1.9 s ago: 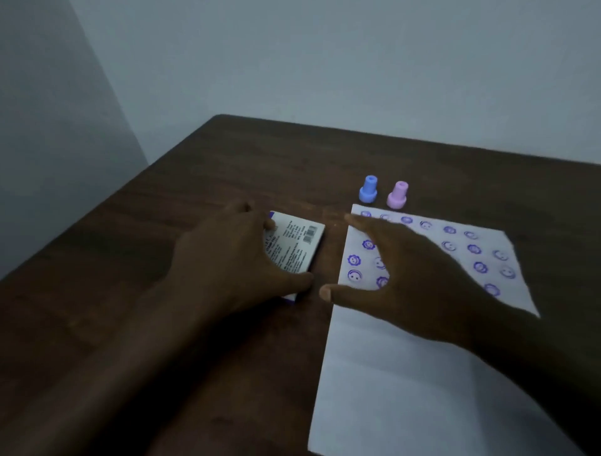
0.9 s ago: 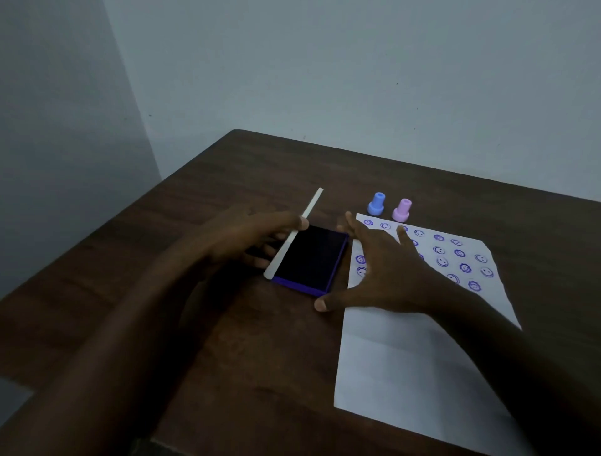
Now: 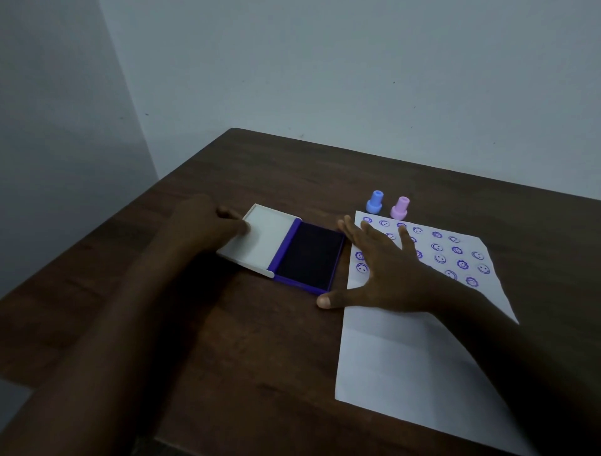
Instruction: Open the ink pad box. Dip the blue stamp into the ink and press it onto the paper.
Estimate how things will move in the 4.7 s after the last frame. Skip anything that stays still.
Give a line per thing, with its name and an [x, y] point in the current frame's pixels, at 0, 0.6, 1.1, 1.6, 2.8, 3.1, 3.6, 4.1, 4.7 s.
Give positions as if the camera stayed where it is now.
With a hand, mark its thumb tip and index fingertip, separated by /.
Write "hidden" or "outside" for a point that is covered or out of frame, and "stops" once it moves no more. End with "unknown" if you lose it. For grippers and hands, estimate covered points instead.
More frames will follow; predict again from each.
blue stamp: [376, 200] [376, 200] [375, 198] [343, 180] [318, 241] [315, 251] [313, 251] [314, 250] [407, 218]
blue stamp cap: [373, 210] [373, 210] [370, 207] [332, 186] [266, 167] [269, 170] [269, 173] [265, 168] [271, 172]
left hand: [251, 223]/[245, 223] [251, 218]/[243, 217] [270, 202]/[264, 198] [298, 206]/[300, 186] [266, 174]/[267, 156] stops
right hand: [322, 300]/[339, 219] [329, 289]/[346, 207] [364, 199]/[377, 188] [341, 182]/[334, 184] [318, 243]/[316, 219] [313, 254]/[312, 237] [312, 255]/[307, 242] [311, 254]/[308, 239] [404, 222]/[407, 203]

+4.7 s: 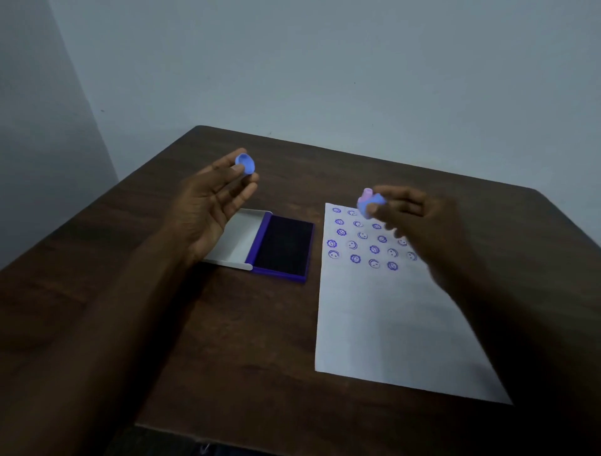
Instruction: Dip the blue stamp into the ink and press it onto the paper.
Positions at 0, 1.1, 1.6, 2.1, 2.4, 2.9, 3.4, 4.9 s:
blue stamp: [372, 204] [414, 261] [414, 262] [414, 261] [415, 262] [461, 221] [371, 214] [346, 173]
blue stamp cap: [245, 165] [254, 170] [256, 171] [257, 172] [259, 172] [259, 175] [292, 201] [340, 181]
left hand: [241, 168]/[244, 151] [248, 172]/[252, 155] [249, 172]/[254, 155] [250, 174]/[257, 156] [252, 176]/[259, 156] [253, 178]/[258, 157] [284, 210]/[295, 184] [270, 190]/[273, 178]
right hand: [369, 208]/[371, 191] [408, 265]/[409, 248] [405, 264]/[407, 255] [402, 263]/[406, 255] [402, 264]/[407, 257] [456, 223]/[459, 209] [385, 221]/[370, 208] [348, 173]/[347, 165]

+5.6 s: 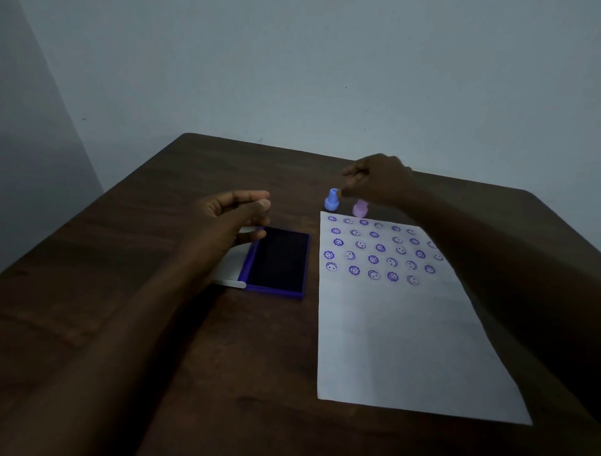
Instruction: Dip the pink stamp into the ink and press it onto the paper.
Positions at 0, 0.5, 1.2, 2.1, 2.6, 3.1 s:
pink stamp: [361, 207] [362, 205] [297, 190] [287, 247] [280, 254] [282, 254]
pink stamp cap: [360, 213] [360, 213] [287, 193] [246, 185] [235, 180] [242, 180]
left hand: [264, 202]/[268, 191] [268, 205]/[270, 194] [283, 218]/[284, 192] [245, 184]/[259, 177] [228, 178]/[249, 172] [238, 179]/[255, 173]
right hand: [336, 191]/[341, 180] [360, 207]/[362, 203] [305, 185]/[299, 189] [285, 248]/[285, 238] [277, 259]/[275, 253] [278, 257]/[278, 251]

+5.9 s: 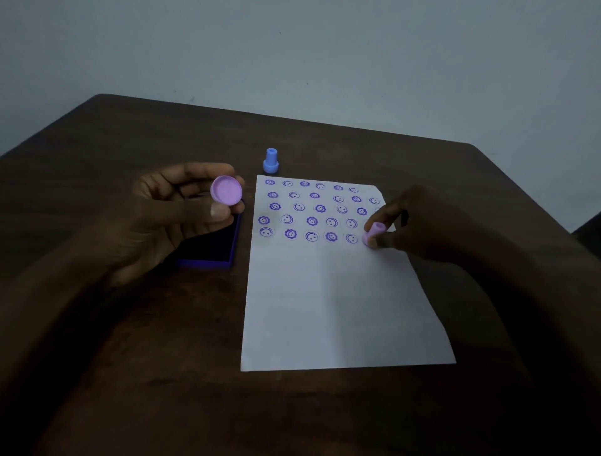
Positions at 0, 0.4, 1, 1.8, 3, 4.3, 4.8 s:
pink stamp: [374, 234] [375, 233] [393, 196] [273, 194] [295, 146] [305, 164] [304, 164]
pink stamp cap: hidden hidden [222, 191] [254, 213] [285, 153] [304, 174] [304, 174]
right hand: [366, 237]/[367, 234] [366, 236]/[365, 232] [385, 204]/[384, 185] [275, 207]/[277, 179] [296, 147]/[298, 137] [304, 167]/[304, 165] [302, 166]/[306, 147]

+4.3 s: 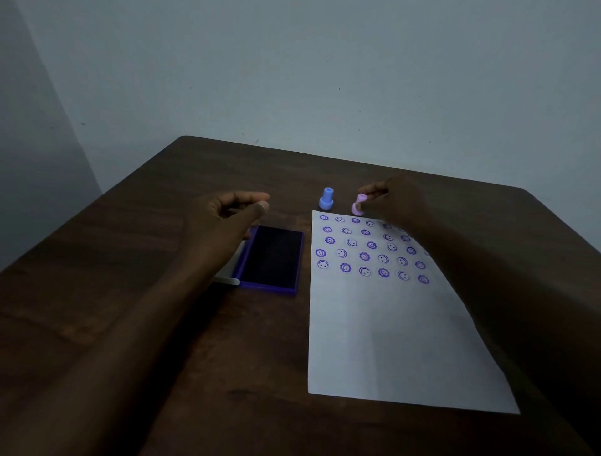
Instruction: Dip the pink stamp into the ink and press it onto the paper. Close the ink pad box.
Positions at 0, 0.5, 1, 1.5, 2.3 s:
purple ink pad box with white lid: [247, 257] [247, 257] [247, 257] [245, 256] [273, 257]
left hand: [261, 202]/[263, 190] [261, 201]/[263, 192] [231, 199]/[232, 197] [195, 231]/[190, 238] [310, 245]/[264, 209]
right hand: [358, 205]/[358, 203] [356, 204]/[360, 187] [272, 288]/[289, 204] [276, 290]/[296, 207] [282, 293]/[326, 188]

